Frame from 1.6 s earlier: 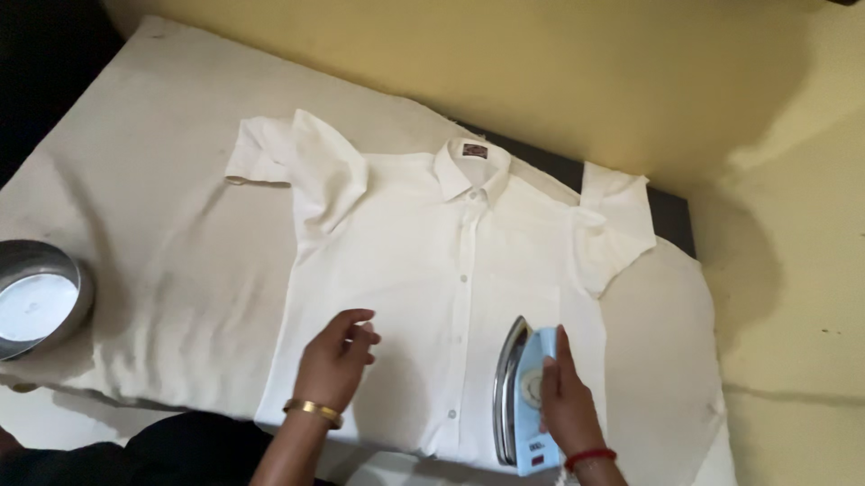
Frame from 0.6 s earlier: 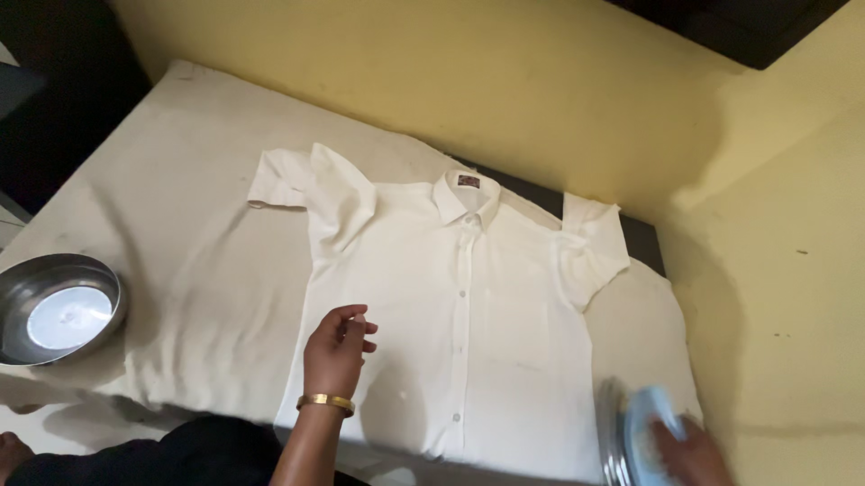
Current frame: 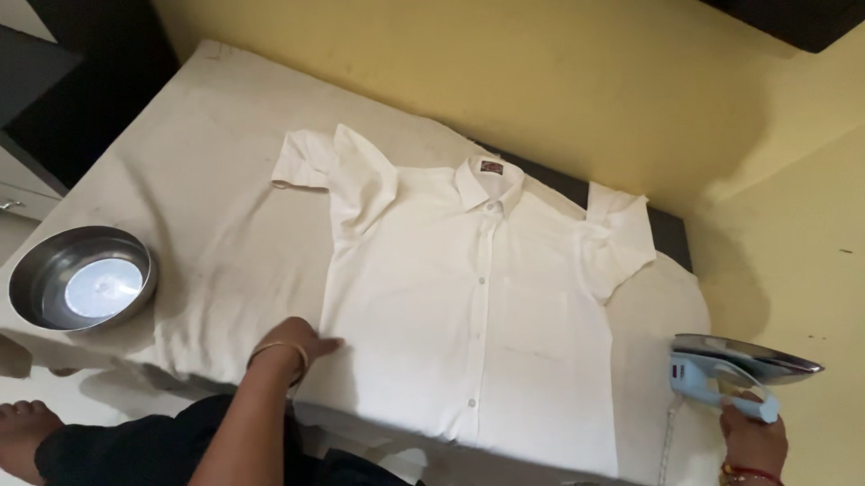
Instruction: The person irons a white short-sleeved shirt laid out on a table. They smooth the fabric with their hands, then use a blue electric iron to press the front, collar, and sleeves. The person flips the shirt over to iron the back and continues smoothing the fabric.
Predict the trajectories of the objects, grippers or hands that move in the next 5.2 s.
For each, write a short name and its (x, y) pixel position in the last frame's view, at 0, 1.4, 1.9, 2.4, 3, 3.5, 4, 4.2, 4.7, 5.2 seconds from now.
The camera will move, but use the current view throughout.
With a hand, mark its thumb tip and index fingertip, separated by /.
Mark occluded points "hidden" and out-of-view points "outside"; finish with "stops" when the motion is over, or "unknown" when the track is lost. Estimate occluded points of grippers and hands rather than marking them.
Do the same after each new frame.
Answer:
white short-sleeved shirt: (469, 290) (474, 233) (474, 233) (470, 234) (475, 236) (475, 236) (473, 237) (470, 234) (477, 230) (470, 228)
left hand: (340, 347)/(308, 357) (340, 284)/(312, 279) (370, 271)/(360, 250) (353, 260)/(367, 278) (354, 281)/(350, 280) (368, 288)/(359, 282) (373, 291)/(365, 284) (369, 291)/(359, 283) (377, 326)/(348, 333) (383, 301)/(364, 296)
right hand: (728, 400)/(734, 395) (415, 365)/(412, 357) (364, 289)/(368, 256) (368, 296)/(375, 280) (373, 312)/(377, 299) (372, 324)/(391, 295) (369, 318)/(377, 304) (374, 316)/(381, 312) (395, 318)/(398, 312) (374, 343)/(380, 294)

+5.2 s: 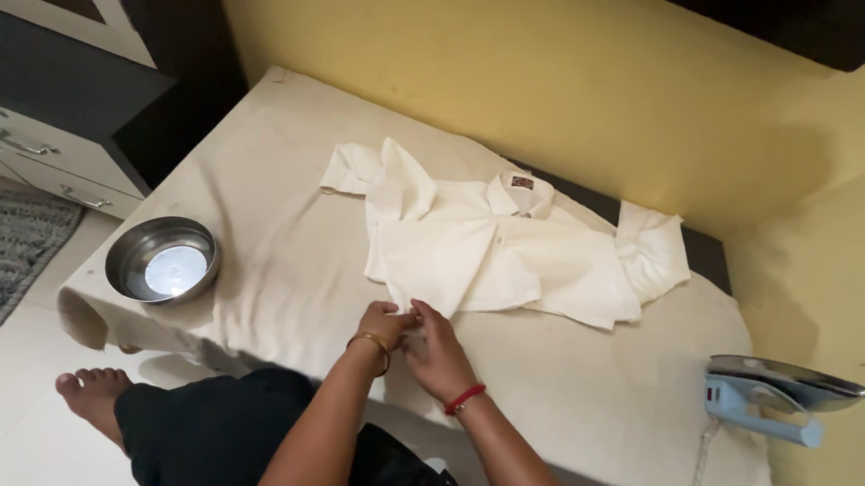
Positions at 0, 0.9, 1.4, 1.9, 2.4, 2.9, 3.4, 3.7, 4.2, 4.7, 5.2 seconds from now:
white short-sleeved shirt: (500, 250) (511, 253) (512, 246) (507, 243) (505, 238) (522, 209) outside outside (574, 179) outside (515, 263)
left hand: (415, 314)/(397, 309) (403, 299)/(398, 295) (437, 340)/(436, 344) (395, 279)/(413, 272) (404, 303)/(405, 283) (365, 195)/(349, 203) unknown
right hand: (407, 349)/(415, 304) (618, 294)/(623, 299) (544, 287)/(543, 291) (431, 262)/(424, 267) (413, 278)/(408, 282) (632, 134)/(624, 139) outside outside (828, 115)/(805, 118) outside (728, 412)/(718, 403)

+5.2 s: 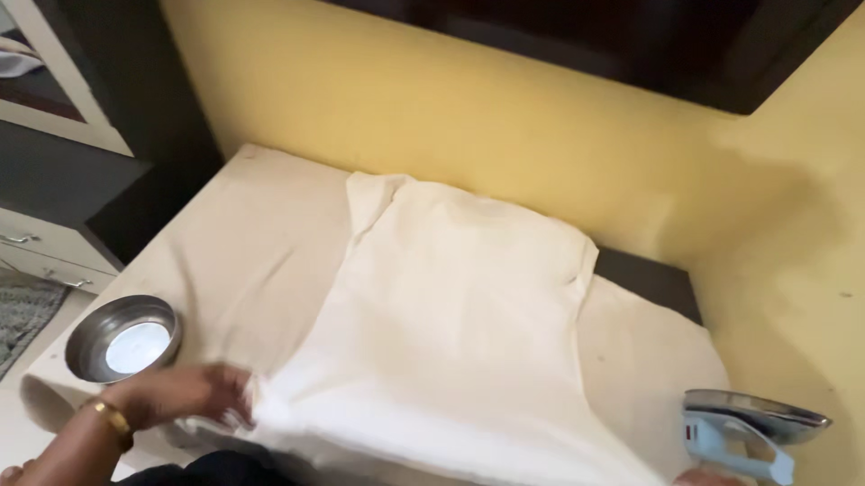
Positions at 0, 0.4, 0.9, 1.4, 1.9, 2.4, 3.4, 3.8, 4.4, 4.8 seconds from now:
white short-sleeved shirt: (459, 331) (451, 327) (454, 307) (457, 314) (461, 327) (459, 328) (457, 326) (457, 323) stops
left hand: (249, 409)/(249, 411) (310, 303)/(301, 299) (350, 216)/(349, 221) (397, 352)/(391, 354) (430, 473)/(429, 466) (417, 458)/(420, 456) (375, 441)/(382, 435) (324, 400)/(339, 386) (288, 413)/(295, 413) (307, 402)/(289, 399)
right hand: (691, 464)/(682, 454) (599, 319)/(598, 326) (593, 279)/(591, 276) (525, 367)/(530, 356) (453, 469)/(454, 448) (446, 466)/(447, 460) (465, 465)/(458, 454) (465, 465)/(457, 453) outside/(558, 471) (606, 468)/(613, 476)

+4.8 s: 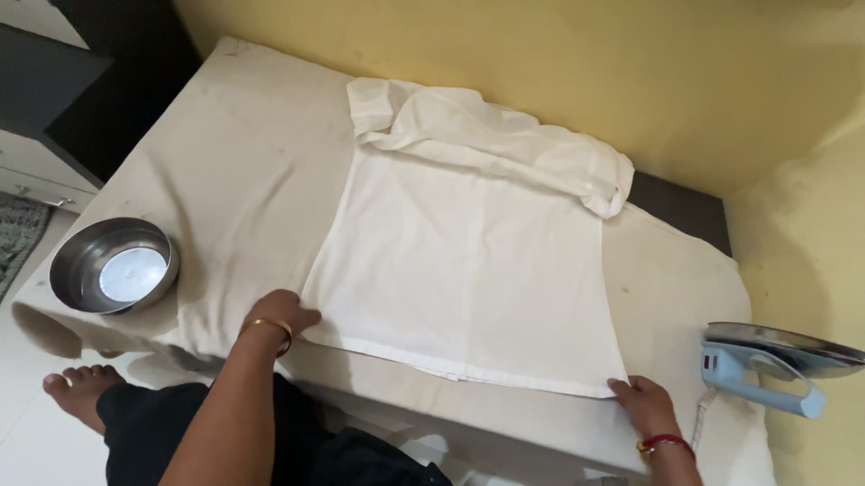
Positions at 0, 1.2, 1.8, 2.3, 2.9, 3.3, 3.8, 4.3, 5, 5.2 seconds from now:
blue electric iron: (769, 364) (769, 364) (769, 364) (769, 364) (769, 364) (769, 364) (769, 364) (769, 364) (769, 364) (785, 377)
left hand: (317, 318)/(299, 315) (293, 330)/(289, 323) (383, 294)/(383, 260) (380, 217)/(357, 189) (388, 201)/(372, 169) (490, 254)/(477, 225) (492, 254)/(478, 225) (423, 207)/(412, 177) (479, 440)/(508, 408) (480, 424)/(504, 390)
right hand: (611, 381)/(616, 388) (459, 387)/(461, 382) (448, 417)/(432, 383) (571, 254)/(606, 242) (573, 241)/(590, 222) (498, 261)/(499, 238) (498, 255)/(494, 229) (566, 233)/(588, 213) (721, 422)/(780, 442) (779, 390)/(787, 394)

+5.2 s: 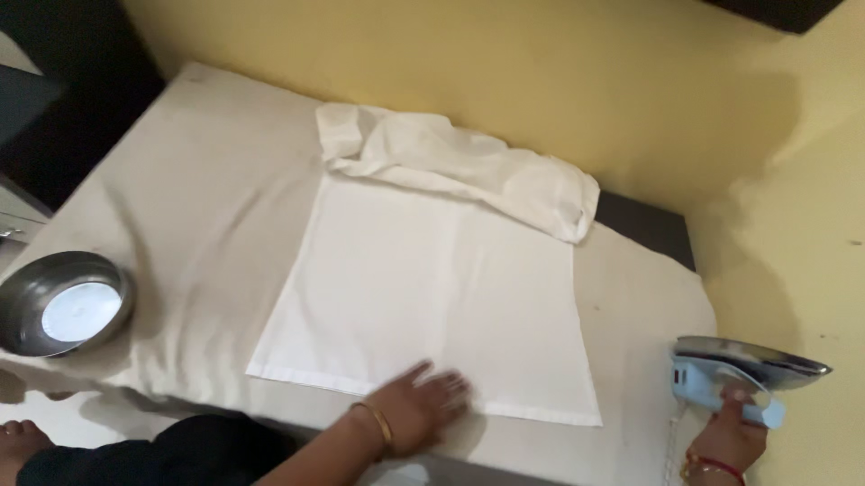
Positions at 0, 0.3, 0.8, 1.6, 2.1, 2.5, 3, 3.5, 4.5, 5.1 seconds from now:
blue electric iron: (734, 377) (644, 283) (486, 279) outside (435, 210) (355, 207) (303, 279) (301, 335) (299, 250) (351, 222)
left hand: (440, 440)/(466, 404) (301, 299)/(286, 264) (279, 283)/(260, 263) (269, 306)/(259, 292) (270, 292)/(257, 278) (246, 311)/(250, 316) (197, 328)/(204, 324) (194, 290)/(189, 291) (196, 240)/(186, 243) (202, 241)/(192, 244)
right hand: (729, 389)/(737, 393) (687, 265)/(676, 270) (477, 232)/(489, 237) (854, 332)/outside (402, 170)/(423, 172) (315, 178)/(338, 179) (257, 263)/(286, 257) (251, 313)/(273, 295) (287, 198)/(313, 174) (345, 175)/(370, 152)

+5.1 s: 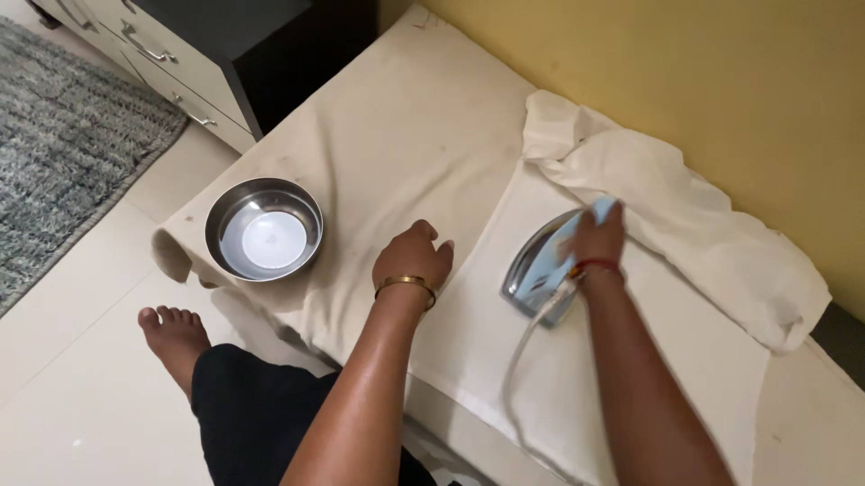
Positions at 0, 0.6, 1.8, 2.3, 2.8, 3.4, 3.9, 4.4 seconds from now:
blue electric iron: (557, 261) (556, 406) outside outside outside outside stops
white short-sleeved shirt: (629, 290) (629, 290) (629, 290) (629, 290) (629, 290) (629, 290) (612, 363) (613, 372)
left hand: (449, 245)/(430, 239) (462, 269)/(444, 255) (597, 415)/(595, 360) (538, 383)/(533, 327) (508, 363)/(505, 310) (481, 325)/(460, 287) (388, 415)/(377, 404) (457, 360)/(432, 353)
right hand: (582, 216)/(613, 198) (590, 358)/(623, 336) (806, 452)/(828, 438) outside outside outside outside outside

